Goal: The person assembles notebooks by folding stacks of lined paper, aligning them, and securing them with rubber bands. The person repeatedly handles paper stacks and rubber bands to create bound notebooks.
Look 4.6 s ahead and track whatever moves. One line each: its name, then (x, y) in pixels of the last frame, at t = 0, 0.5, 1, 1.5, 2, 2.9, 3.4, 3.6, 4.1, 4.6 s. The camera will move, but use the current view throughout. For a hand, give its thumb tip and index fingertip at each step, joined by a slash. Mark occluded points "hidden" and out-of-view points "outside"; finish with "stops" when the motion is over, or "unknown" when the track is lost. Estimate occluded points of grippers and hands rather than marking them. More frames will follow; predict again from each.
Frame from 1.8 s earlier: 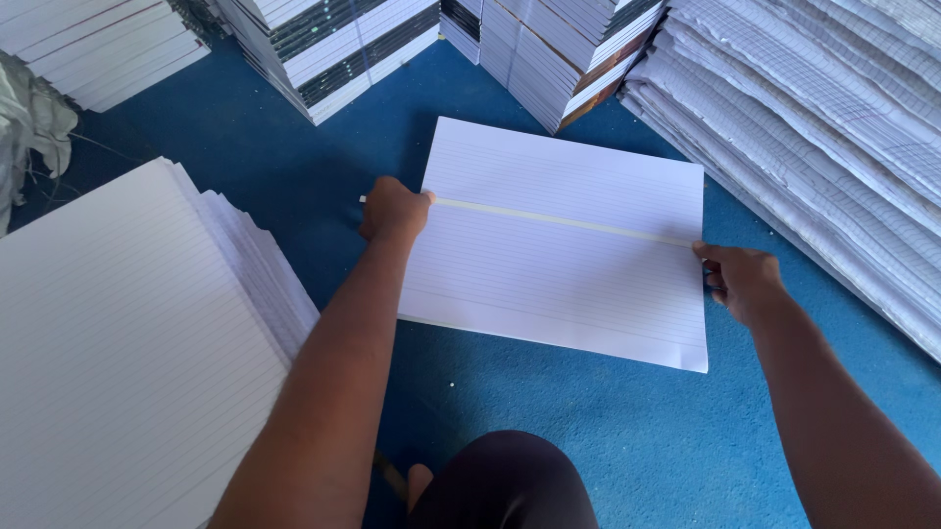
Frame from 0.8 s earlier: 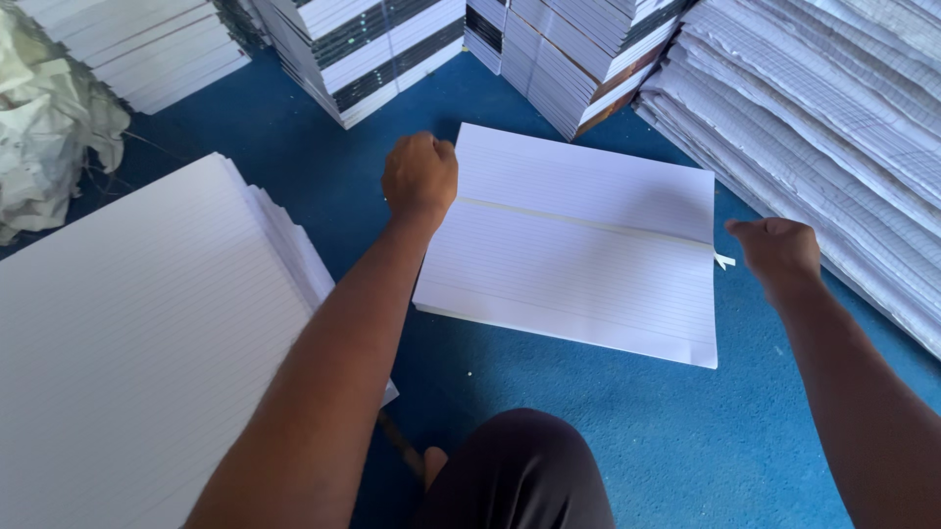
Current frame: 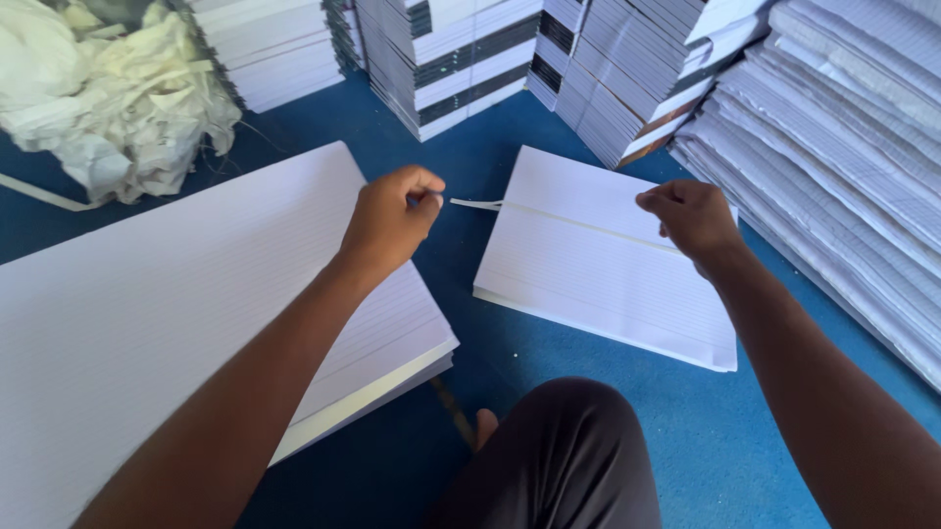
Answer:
batch of large lined paper sheets: (198, 323) (198, 323) (198, 323) (198, 323) (198, 323) (245, 321) stops
left hand: (438, 199)/(442, 188) (413, 330)/(413, 312) (426, 376)/(416, 331) (424, 375)/(406, 327) (418, 369)/(402, 325) (407, 352)/(407, 339) (420, 380)/(412, 355) (420, 375)/(412, 353) (417, 366)/(409, 342) (425, 367)/(409, 345)
right hand: (640, 200)/(645, 205) (483, 259)/(480, 261) (458, 283)/(458, 303) (451, 291)/(450, 312) (444, 301)/(449, 319) (438, 330)/(444, 320) (451, 317)/(449, 314) (450, 319)/(448, 312) (450, 315)/(448, 314) (446, 300)/(454, 322)

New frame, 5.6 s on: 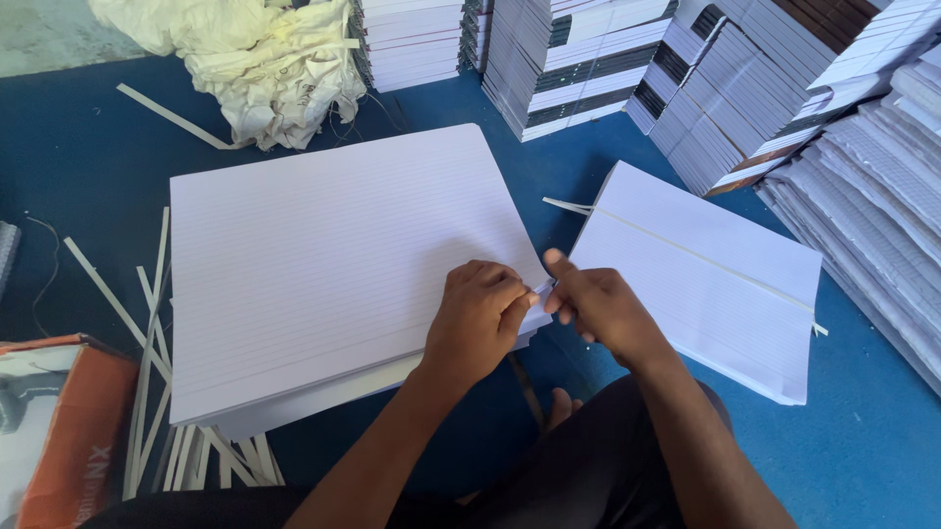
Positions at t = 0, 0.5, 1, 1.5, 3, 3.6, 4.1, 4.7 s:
left hand: (531, 296)/(527, 300) (509, 222)/(509, 237) (475, 208)/(490, 201) (483, 207)/(485, 192) (382, 159)/(409, 167) (375, 162)/(407, 163) (421, 160)/(428, 154) (435, 172)/(435, 159)
right hand: (554, 256)/(556, 313) (535, 287)/(548, 317) (534, 282)/(545, 316) (529, 282)/(556, 315) (509, 334)/(526, 333) (513, 335)/(534, 335) (513, 338)/(525, 334) (511, 337)/(520, 332)

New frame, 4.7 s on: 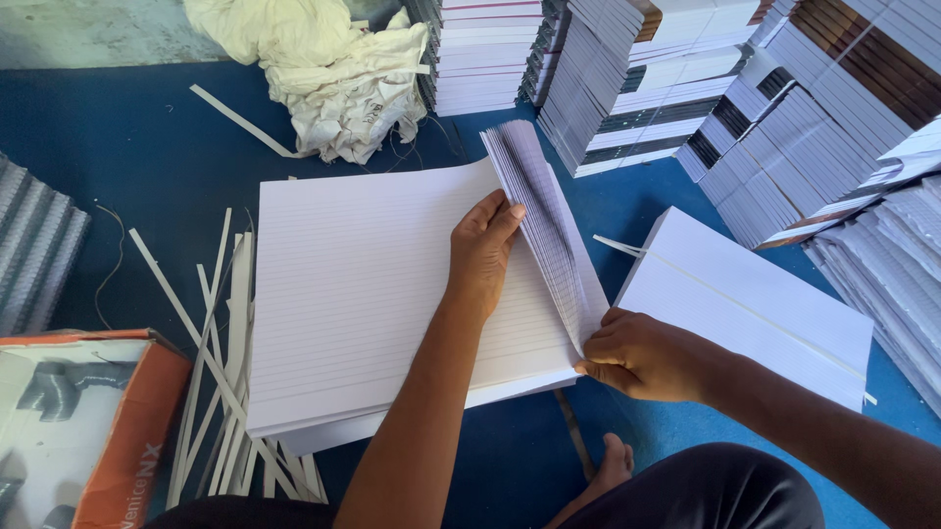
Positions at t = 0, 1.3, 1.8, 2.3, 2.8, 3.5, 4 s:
left hand: (520, 208)/(512, 193) (535, 215)/(511, 198) (531, 217)/(517, 196) (515, 227)/(473, 171) (539, 216)/(515, 197) (534, 218)/(514, 195) (525, 223)/(500, 178)

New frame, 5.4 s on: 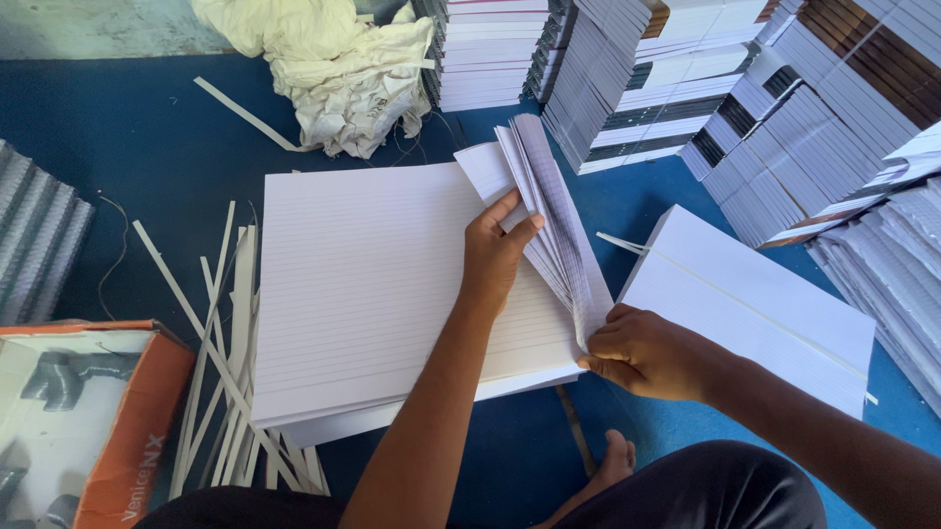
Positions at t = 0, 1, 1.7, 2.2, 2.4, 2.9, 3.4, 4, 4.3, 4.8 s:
left hand: (541, 220)/(532, 190) (531, 214)/(525, 191) (544, 217)/(528, 193) (534, 221)/(540, 197) (526, 225)/(506, 176) (546, 212)/(525, 195) (548, 216)/(526, 194) (540, 219)/(537, 193) (533, 224)/(536, 191) (533, 213)/(529, 191)

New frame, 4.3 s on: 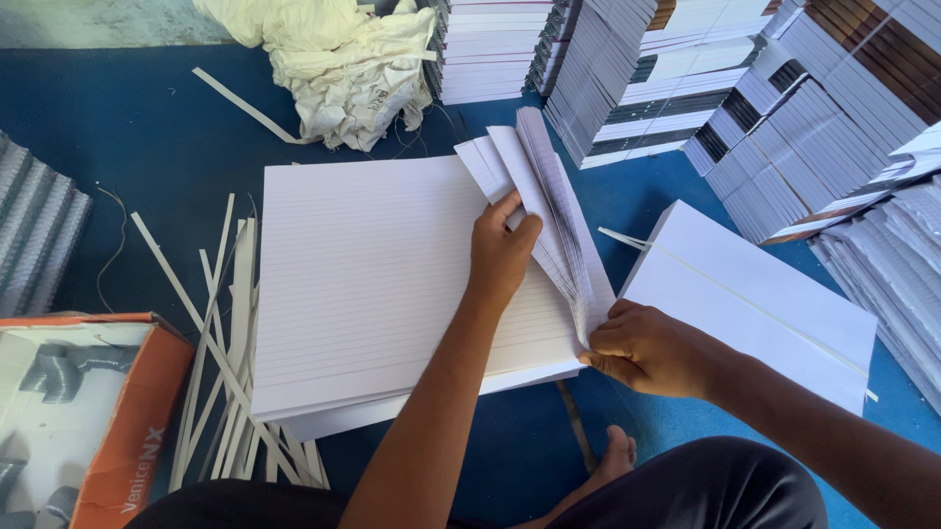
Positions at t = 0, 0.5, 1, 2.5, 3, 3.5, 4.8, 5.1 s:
left hand: (539, 218)/(542, 185) (538, 207)/(534, 186) (557, 211)/(535, 189) (533, 217)/(532, 177) (562, 212)/(537, 190) (557, 216)/(540, 188) (535, 219)/(537, 188) (563, 212)/(534, 189)

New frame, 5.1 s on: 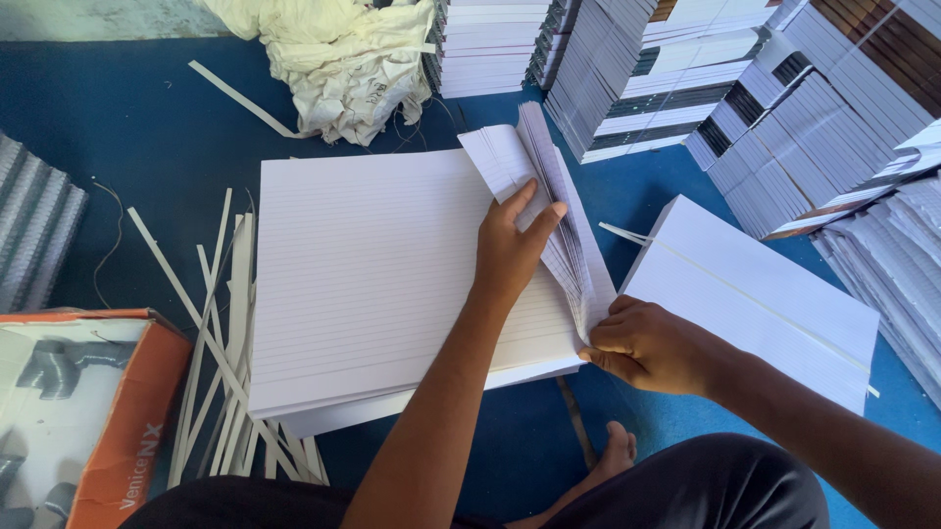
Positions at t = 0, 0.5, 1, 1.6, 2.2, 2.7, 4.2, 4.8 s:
left hand: (561, 208)/(532, 185) (556, 209)/(534, 183) (553, 210)/(536, 182) (541, 214)/(534, 184) (538, 214)/(539, 181) (565, 214)/(536, 187) (548, 204)/(545, 205) (550, 202)/(545, 219)

